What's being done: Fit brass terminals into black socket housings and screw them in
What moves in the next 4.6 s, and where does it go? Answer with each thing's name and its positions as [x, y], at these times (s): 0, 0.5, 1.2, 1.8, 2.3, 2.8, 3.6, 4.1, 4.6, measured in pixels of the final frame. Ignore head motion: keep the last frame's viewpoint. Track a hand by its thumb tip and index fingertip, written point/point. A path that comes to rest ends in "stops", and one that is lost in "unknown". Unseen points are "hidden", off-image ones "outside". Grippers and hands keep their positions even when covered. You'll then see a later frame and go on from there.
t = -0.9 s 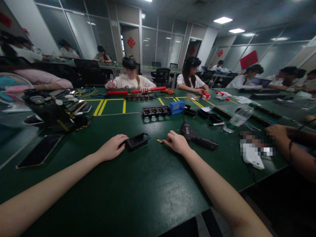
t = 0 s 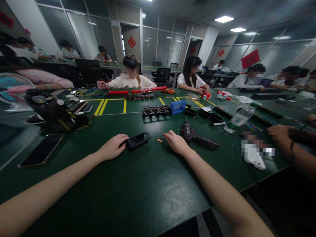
right hand: [165, 138]/[163, 135] [163, 142]/[165, 141] [163, 141]/[163, 141] [166, 138]/[163, 135] [164, 140]/[164, 140] [164, 141]/[163, 140] [164, 141]/[164, 141] [162, 143]/[165, 142] [165, 139]/[162, 136]

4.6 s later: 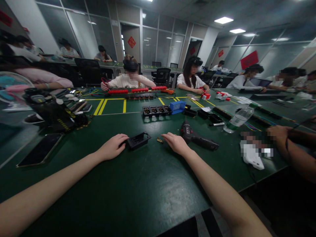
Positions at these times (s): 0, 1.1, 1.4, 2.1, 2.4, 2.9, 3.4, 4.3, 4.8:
black socket housing: [138, 140] [138, 140] [138, 141] [138, 141] [140, 144] [142, 145] [143, 146] [138, 141] [142, 142]
left hand: [126, 144]/[130, 140] [126, 143]/[131, 140] [126, 141]/[131, 139] [137, 149]/[135, 138] [135, 152]/[137, 138] [135, 153]/[137, 140] [135, 152]/[138, 139] [134, 149]/[136, 136] [136, 150]/[139, 137]
right hand: [165, 139]/[161, 136] [165, 137]/[167, 141] [164, 138]/[167, 143] [166, 137]/[166, 140] [165, 139]/[164, 141] [163, 143]/[160, 143] [163, 143]/[159, 141] [164, 143]/[162, 143] [162, 141]/[163, 142]

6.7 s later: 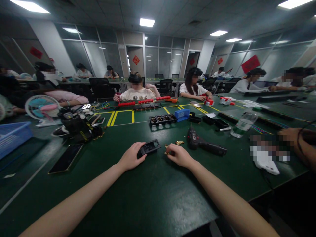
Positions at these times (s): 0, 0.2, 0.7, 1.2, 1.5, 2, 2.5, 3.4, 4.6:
black socket housing: [149, 147] [148, 147] [148, 148] [149, 149] [151, 151] [148, 152] [148, 150] [149, 153] [149, 155]
left hand: [145, 155]/[147, 143] [146, 153]/[146, 143] [145, 154]/[146, 142] [145, 157]/[149, 146] [146, 159]/[149, 150] [148, 161]/[150, 153] [147, 160]/[150, 152] [146, 160]/[149, 151] [147, 161]/[148, 154]
right hand: [169, 155]/[167, 155] [169, 154]/[167, 154] [166, 152]/[168, 152] [167, 152]/[168, 152] [166, 152]/[168, 152] [166, 151]/[169, 151] [167, 153]/[169, 154] [170, 146]/[173, 154] [166, 150]/[168, 154]

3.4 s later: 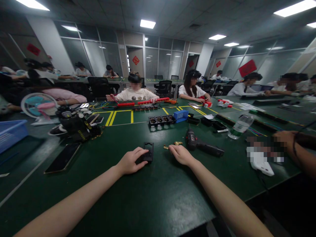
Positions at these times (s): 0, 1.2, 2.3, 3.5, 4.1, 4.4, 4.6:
brass terminal: hidden [166, 151] hidden hidden [155, 153] [157, 151] [155, 153]
left hand: [145, 160]/[148, 151] [146, 161]/[147, 154] [146, 160]/[147, 152] [146, 163]/[148, 154] [142, 157]/[146, 150] [141, 158]/[143, 147] [143, 160]/[145, 149]
right hand: [169, 146]/[171, 154] [165, 151]/[166, 154] [157, 150]/[157, 153] [156, 153]/[158, 157] [156, 152]/[158, 156] [159, 151]/[161, 155] [158, 152]/[160, 157]

